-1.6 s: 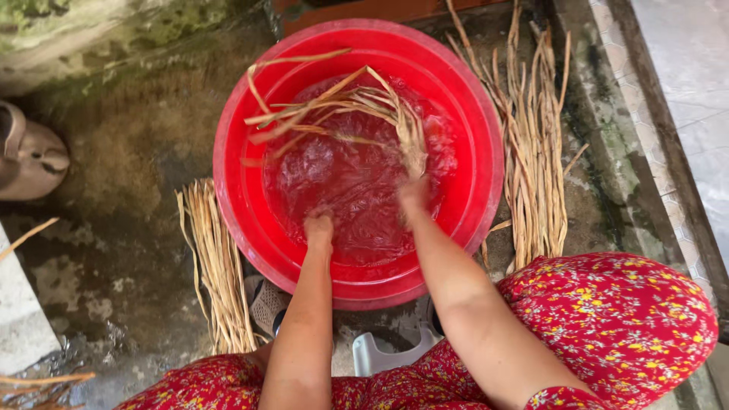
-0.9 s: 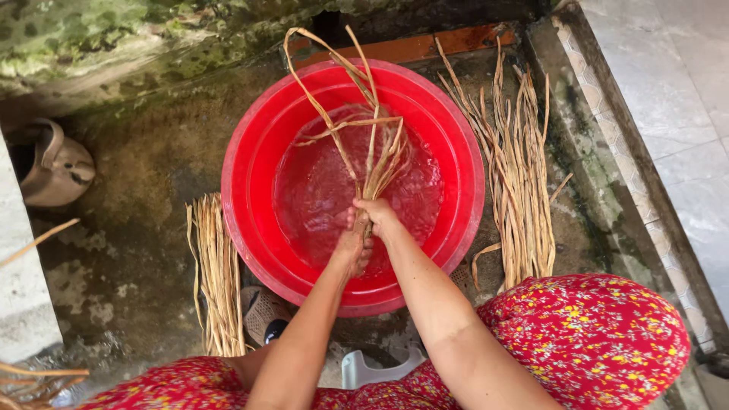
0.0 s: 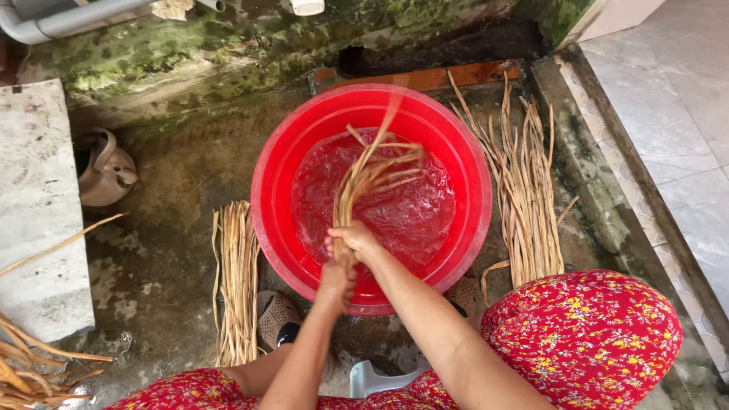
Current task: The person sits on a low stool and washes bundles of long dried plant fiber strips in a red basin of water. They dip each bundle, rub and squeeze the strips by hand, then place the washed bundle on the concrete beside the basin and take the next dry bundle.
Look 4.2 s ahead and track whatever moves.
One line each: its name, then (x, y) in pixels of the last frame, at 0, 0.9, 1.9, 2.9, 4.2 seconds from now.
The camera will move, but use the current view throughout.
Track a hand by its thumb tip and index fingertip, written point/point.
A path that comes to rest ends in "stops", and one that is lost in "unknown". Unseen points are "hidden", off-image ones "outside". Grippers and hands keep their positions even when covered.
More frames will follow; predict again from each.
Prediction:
bundle of dried fiber strips: (355, 182) (356, 171) (354, 192) (628, 222) hidden
left hand: (350, 252)/(355, 267) (348, 241)/(341, 239) (369, 229)/(355, 238) (363, 92)/(364, 94) (229, 286)/(212, 282)
right hand: (331, 222)/(333, 220) (337, 244)/(339, 233) (345, 258)/(342, 260) (610, 230)/(612, 221) (537, 206)/(521, 187)

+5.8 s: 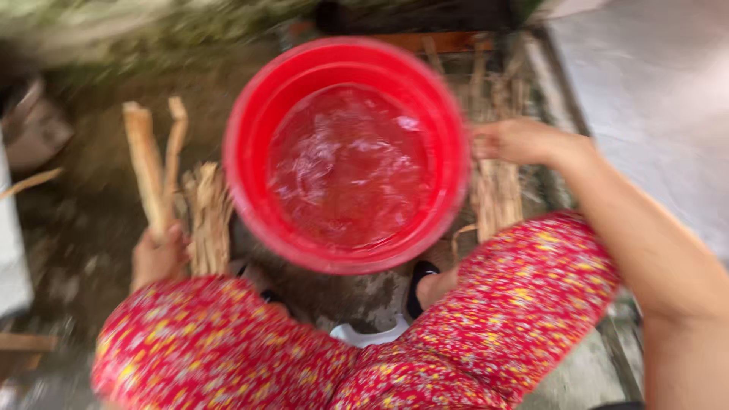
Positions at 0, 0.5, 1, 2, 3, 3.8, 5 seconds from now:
bundle of dried fiber strips: (157, 194) (241, 161) (328, 128) (277, 170) (340, 147) (374, 195) (300, 146)
right hand: (477, 157)/(470, 140) (441, 152)/(439, 103) (347, 161)/(351, 133) (327, 224)/(332, 223) (338, 191)/(336, 198) (389, 153)/(382, 154) (390, 136)/(378, 154)

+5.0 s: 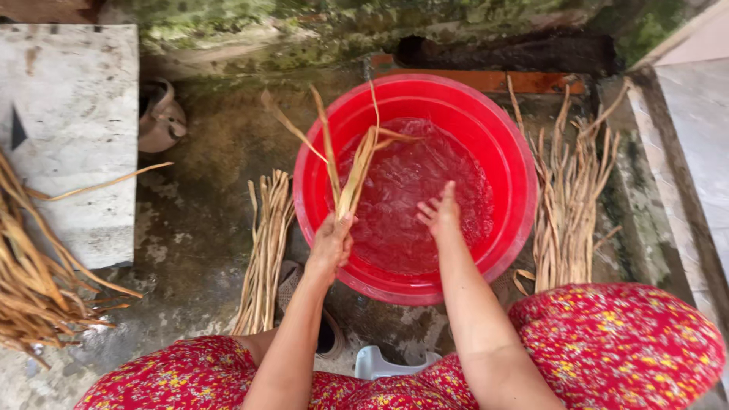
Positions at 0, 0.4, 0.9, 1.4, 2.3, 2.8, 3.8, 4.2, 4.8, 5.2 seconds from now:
bundle of dried fiber strips: (355, 177) (376, 184) (404, 205) (408, 214) (401, 181) (358, 177) (384, 187) (441, 241) (388, 184) (391, 187)
left hand: (347, 216)/(352, 227) (365, 234)/(372, 259) (372, 241)/(373, 255) (390, 254)/(391, 270) (403, 252)/(404, 265) (362, 229)/(367, 229) (371, 245)/(377, 256) (418, 285)/(415, 305) (383, 238)/(375, 236) (410, 238)/(404, 240)
right hand: (452, 176)/(439, 190) (357, 205)/(351, 215) (463, 179)/(427, 181) (402, 193)/(396, 194) (391, 188)/(388, 195) (357, 204)/(349, 210) (419, 182)/(390, 188) (444, 186)/(440, 184) (448, 210)/(446, 211) (395, 213)/(392, 218)

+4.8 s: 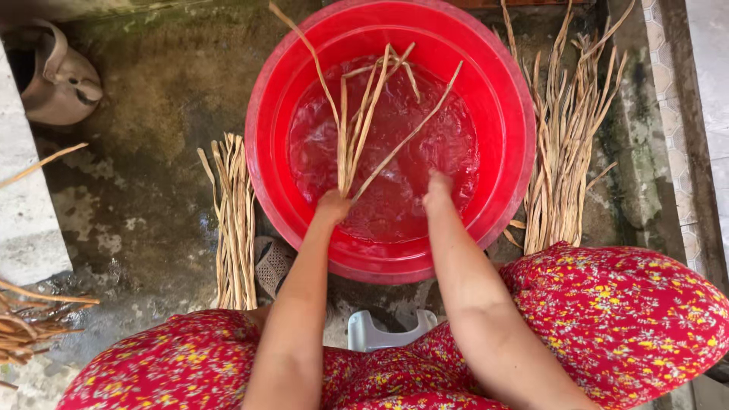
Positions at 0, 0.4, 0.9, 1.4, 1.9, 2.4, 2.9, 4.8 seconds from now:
bundle of dried fiber strips: (355, 131) (359, 134) (359, 126) (413, 165) (363, 82) (354, 98) (395, 152) (451, 70)
left hand: (357, 193)/(348, 190) (385, 189)/(379, 190) (364, 187)/(358, 194) (408, 210)/(402, 222) (347, 169)/(350, 160) (359, 192)/(349, 193) (381, 204)/(372, 216) (332, 1)/outside
right hand: (423, 155)/(421, 155) (366, 166)/(363, 170) (377, 162)/(380, 166) (413, 118)/(402, 111) (381, 143)/(376, 145) (380, 158)/(380, 159) (393, 141)/(384, 146) (564, 140)/(569, 136)

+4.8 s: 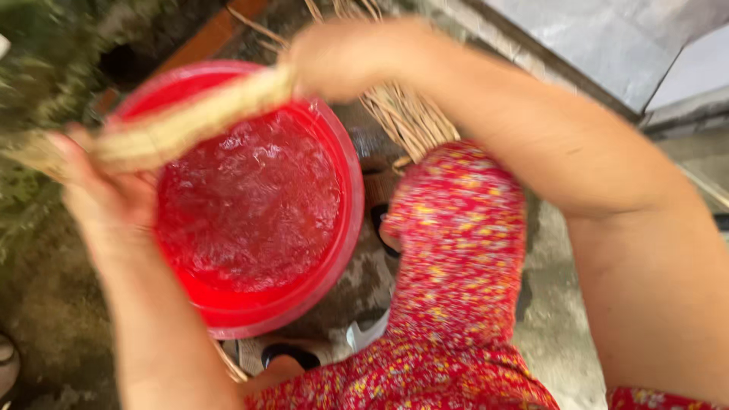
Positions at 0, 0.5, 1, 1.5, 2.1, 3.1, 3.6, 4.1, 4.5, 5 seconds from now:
red plastic basin: (236, 199) (236, 199) (236, 199) (236, 199) (236, 199) (236, 199) (236, 199) (236, 199) (236, 199) (232, 181)
bundle of dried fiber strips: (194, 120) (412, 124) hidden hidden hidden hidden hidden hidden hidden hidden
bundle of dried fiber strips: hidden hidden hidden hidden (218, 325) (96, 343) (51, 313) outside (167, 49) (188, 17)
left hand: (59, 152)/(83, 127) (73, 247)/(59, 223) (29, 298)/(3, 282) (48, 376)/(32, 382) (228, 327)/(202, 346) (136, 356)/(135, 353) unknown
right hand: (309, 98)/(314, 91) (432, 149)/(441, 148) (447, 156)/(454, 138) (291, 34)/(271, 22) (324, 81)/(302, 73) (236, 184)/(212, 171) (131, 281)/outside (126, 131)/(118, 110) (252, 72)/(255, 48) (284, 56)/(295, 32)

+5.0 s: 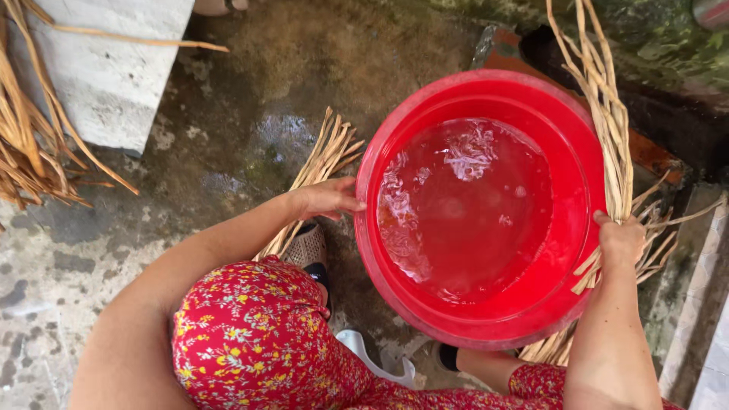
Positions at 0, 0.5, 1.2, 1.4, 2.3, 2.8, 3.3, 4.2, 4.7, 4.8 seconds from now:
red plastic basin: (487, 210) (443, 177) (392, 138) stops
bundle of dried fiber strips: (607, 120) (554, 82) (433, 77) (404, 119) (416, 83) (397, 78) (400, 117) (332, 126) (337, 125) (335, 118)
single dried fiber strip: hidden hidden hidden hidden hidden hidden hidden (453, 53) (369, 69) (391, 71)
left hand: (363, 205)/(362, 186) (324, 184)/(323, 202) (228, 161)/(233, 166) (181, 165)/(190, 166) (338, 152)/(333, 153) (356, 132)/(369, 139) (388, 189)/(383, 205) (320, 173)/(331, 169) (340, 179)/(337, 174) (338, 171)/(335, 167)
right hand: (595, 211)/(617, 214) (558, 150)/(576, 147) (428, 124)/(446, 123) (382, 188)/(390, 188) (398, 162)/(403, 166) (355, 128)/(347, 128) (380, 125)/(366, 134) (446, 118)/(463, 108) (374, 170)/(382, 176) (395, 159)/(403, 162)

